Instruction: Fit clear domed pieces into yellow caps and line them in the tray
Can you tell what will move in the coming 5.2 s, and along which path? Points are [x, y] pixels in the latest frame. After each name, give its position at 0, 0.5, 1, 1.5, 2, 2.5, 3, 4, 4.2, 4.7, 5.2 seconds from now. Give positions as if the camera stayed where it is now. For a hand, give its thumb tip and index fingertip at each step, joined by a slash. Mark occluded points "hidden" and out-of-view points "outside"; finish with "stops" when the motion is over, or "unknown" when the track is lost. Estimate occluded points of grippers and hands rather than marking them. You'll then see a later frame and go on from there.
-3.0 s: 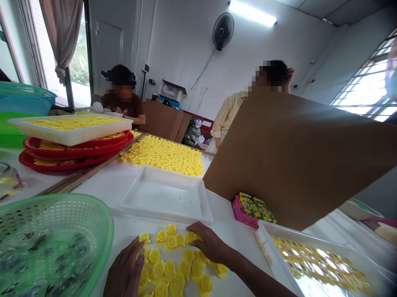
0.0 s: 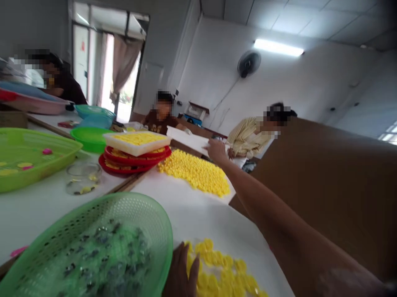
empty white plastic tray: [189, 140] [218, 167] stops
right hand: [204, 147]/[208, 143] [270, 290]/[256, 259] outside outside outside outside outside outside outside outside outside

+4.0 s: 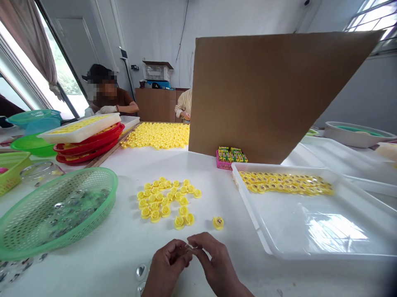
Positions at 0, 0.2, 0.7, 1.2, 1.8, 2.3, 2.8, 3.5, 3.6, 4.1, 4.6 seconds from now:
yellow cap: [189, 219] [189, 219] [189, 219] [197, 229] [200, 239] [203, 241] [205, 241] [210, 238] [213, 233] stops
clear domed piece: [189, 247] [188, 254] [202, 242] [219, 248] [207, 238] [205, 240] hidden hidden hidden hidden hidden
clear domed piece: hidden hidden hidden hidden hidden hidden hidden [188, 257] [188, 257] [185, 254] [187, 243]
left hand: [192, 252]/[190, 250] [190, 248]/[188, 253] [202, 238]/[202, 242] [196, 230]/[201, 232] [197, 242]/[204, 232] [197, 238]/[204, 226] [204, 237]/[203, 227] [196, 235]/[197, 227] [186, 233]/[188, 228] [184, 246]/[187, 248] [187, 246]/[188, 242]
right hand: [195, 249]/[189, 243] [195, 257]/[190, 240] [201, 247]/[197, 238] [217, 257]/[215, 244] [209, 243]/[201, 237] [207, 243]/[198, 239] [208, 244]/[199, 237] [210, 239]/[212, 243] [209, 242]/[209, 242] [191, 258]/[185, 260] [189, 242]/[188, 240]

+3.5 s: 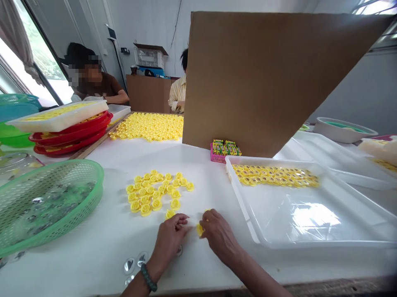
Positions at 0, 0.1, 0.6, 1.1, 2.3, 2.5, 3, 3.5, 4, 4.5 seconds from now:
yellow cap: [171, 214] [171, 214] [171, 214] [171, 214] [170, 215] [176, 219] [177, 222] [176, 222] [189, 216] [192, 208]
clear domed piece: [179, 250] [179, 250] [175, 246] [176, 237] [183, 223] [179, 218] hidden hidden hidden hidden
left hand: [186, 228]/[187, 220] [176, 227]/[178, 221] [174, 239]/[177, 240] [176, 240]/[178, 235] [166, 212]/[170, 212] [171, 216]/[176, 217] [176, 221]/[178, 216] [179, 220]/[179, 218] [176, 216]/[176, 211] [174, 212]/[178, 209]
right hand: [201, 231]/[202, 235] [199, 234]/[200, 234] [181, 250]/[175, 252] [178, 236]/[178, 234] [181, 229]/[182, 224] [183, 224]/[180, 221] [182, 223]/[179, 223] [186, 222]/[183, 222] [194, 218]/[193, 218] [181, 256]/[180, 261]

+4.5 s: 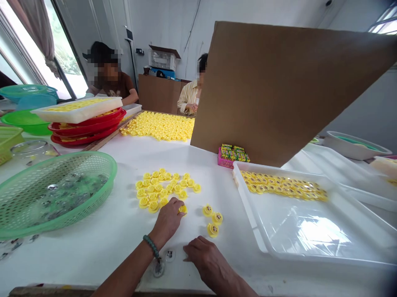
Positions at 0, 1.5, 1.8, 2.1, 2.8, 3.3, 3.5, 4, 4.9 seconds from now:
yellow cap: [183, 210] [183, 221] [184, 223] [185, 225] [205, 219] [208, 218] stops
yellow cap: hidden hidden hidden hidden hidden hidden [184, 203] [185, 216] [188, 231]
clear domed piece: [186, 252] [189, 219] hidden hidden hidden hidden hidden hidden hidden
clear domed piece: [169, 254] [169, 254] [169, 254] [169, 254] [169, 254] [169, 254] [169, 254] [179, 252] [197, 248]
left hand: [182, 211]/[186, 209] [177, 219]/[180, 221] [180, 219]/[183, 222] [180, 222]/[184, 223] [185, 225]/[185, 222] [161, 227]/[163, 229] [158, 235]/[160, 237] [166, 222]/[171, 223] [192, 232]/[196, 230]
right hand: [189, 255]/[187, 261] [189, 224]/[184, 218] [188, 223]/[185, 225] [187, 226]/[186, 228] [203, 221]/[207, 221] [193, 189]/[189, 182] [189, 208]/[185, 198] [173, 263]/[173, 268] [201, 250]/[204, 257]

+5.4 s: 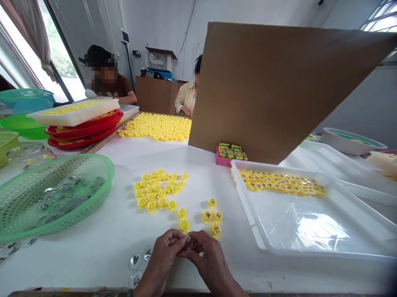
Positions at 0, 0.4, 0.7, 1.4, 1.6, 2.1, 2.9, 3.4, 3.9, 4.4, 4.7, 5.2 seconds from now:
yellow cap: [184, 226] [184, 227] [194, 237] [197, 240] [198, 239] [197, 240] [199, 240] [199, 246] stops
clear domed piece: [189, 241] [194, 236] [203, 233] [199, 240] [199, 238] [199, 238] [200, 239] [200, 239] [200, 229] [198, 235] [205, 240] [202, 245]
left hand: [189, 236]/[186, 241] [183, 225]/[183, 229] [189, 230]/[191, 234] [193, 233]/[198, 238] [192, 235]/[197, 239] [194, 233]/[198, 236] [195, 237]/[197, 238] [198, 235]/[198, 239] [203, 230]/[200, 230] [200, 239]/[197, 232] [199, 231]/[197, 219] [193, 240]/[198, 242]
right hand: [187, 250]/[186, 241] [192, 240]/[189, 224] [203, 239]/[201, 232] [201, 245]/[198, 240] [202, 243]/[196, 238] [202, 242]/[196, 245] [205, 243]/[196, 230] [204, 239]/[202, 238] [207, 237]/[198, 224] [201, 248]/[195, 235] [205, 246]/[201, 236] [200, 250]/[198, 245]

